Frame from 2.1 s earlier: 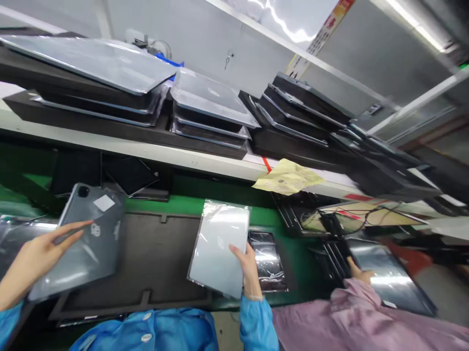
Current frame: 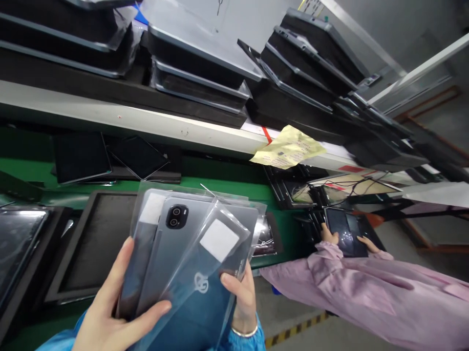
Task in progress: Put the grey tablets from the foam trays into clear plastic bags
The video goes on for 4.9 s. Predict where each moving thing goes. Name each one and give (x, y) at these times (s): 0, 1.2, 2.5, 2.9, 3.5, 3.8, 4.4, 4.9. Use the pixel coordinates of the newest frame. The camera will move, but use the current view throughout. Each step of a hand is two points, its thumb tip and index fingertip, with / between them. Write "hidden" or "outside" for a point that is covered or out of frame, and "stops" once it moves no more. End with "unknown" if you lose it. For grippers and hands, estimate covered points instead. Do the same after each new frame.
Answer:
grey dual-camera tablet in clear bag: (194, 278) (173, 290) (180, 291) (193, 289) (198, 288) (204, 284) stops
grey dual-camera tablet in clear bag: (147, 249) (161, 241) (134, 241) (128, 268) (133, 269) (140, 270) (145, 266) (144, 264)
left hand: (161, 287)/(119, 239) (139, 270)/(109, 220) (177, 261)/(126, 186) unknown
right hand: (219, 274)/(225, 251) (188, 276)/(193, 265) (212, 274)/(225, 236) (223, 274)/(239, 234) (225, 270)/(238, 233) (230, 268)/(243, 237) (231, 265)/(246, 237) (230, 262)/(245, 233)

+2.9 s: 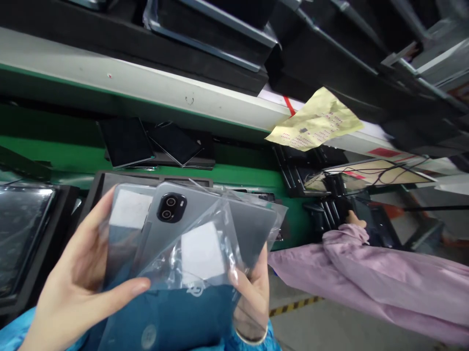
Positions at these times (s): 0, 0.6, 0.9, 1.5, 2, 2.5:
grey dual-camera tablet in clear bag: (198, 273) (203, 272) (209, 270) (211, 266) (208, 267) (202, 268)
grey dual-camera tablet in clear bag: (128, 249) (133, 250) (140, 252) (146, 248) (144, 246) (142, 236)
right hand: (231, 261)/(249, 219) (233, 256)/(247, 218) (238, 254)/(253, 222) (239, 251)/(255, 222) (238, 247)/(255, 219) (232, 243)/(252, 211)

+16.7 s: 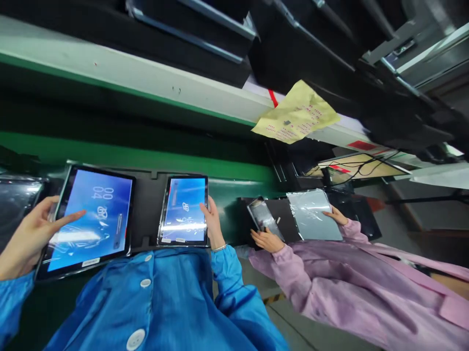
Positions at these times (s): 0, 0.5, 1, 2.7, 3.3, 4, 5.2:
black foam tray: (147, 210) (147, 210) (147, 210) (195, 191) (201, 191) stops
grey dual-camera tablet in clear bag: hidden (116, 210) (115, 207) (182, 186) (184, 190) stops
grey dual-camera tablet in clear bag: (185, 210) (181, 208) (177, 206) (221, 193) stops

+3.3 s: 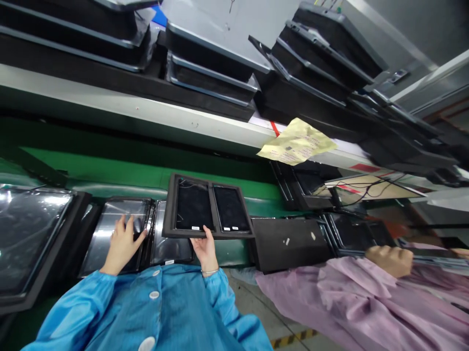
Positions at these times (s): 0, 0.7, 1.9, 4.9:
grey single-camera tablet in clear bag: (117, 237) (117, 237) (117, 237) (195, 257)
grey tablet in clear bag: (170, 242) (170, 242) (170, 242) (151, 227)
left hand: (147, 226)/(139, 215) (142, 241)/(137, 223) (142, 241)/(140, 226) (156, 264)/(140, 225)
right hand: (202, 223)/(200, 229) (162, 256)/(155, 240) (162, 271)/(150, 261) (208, 283)/(213, 248)

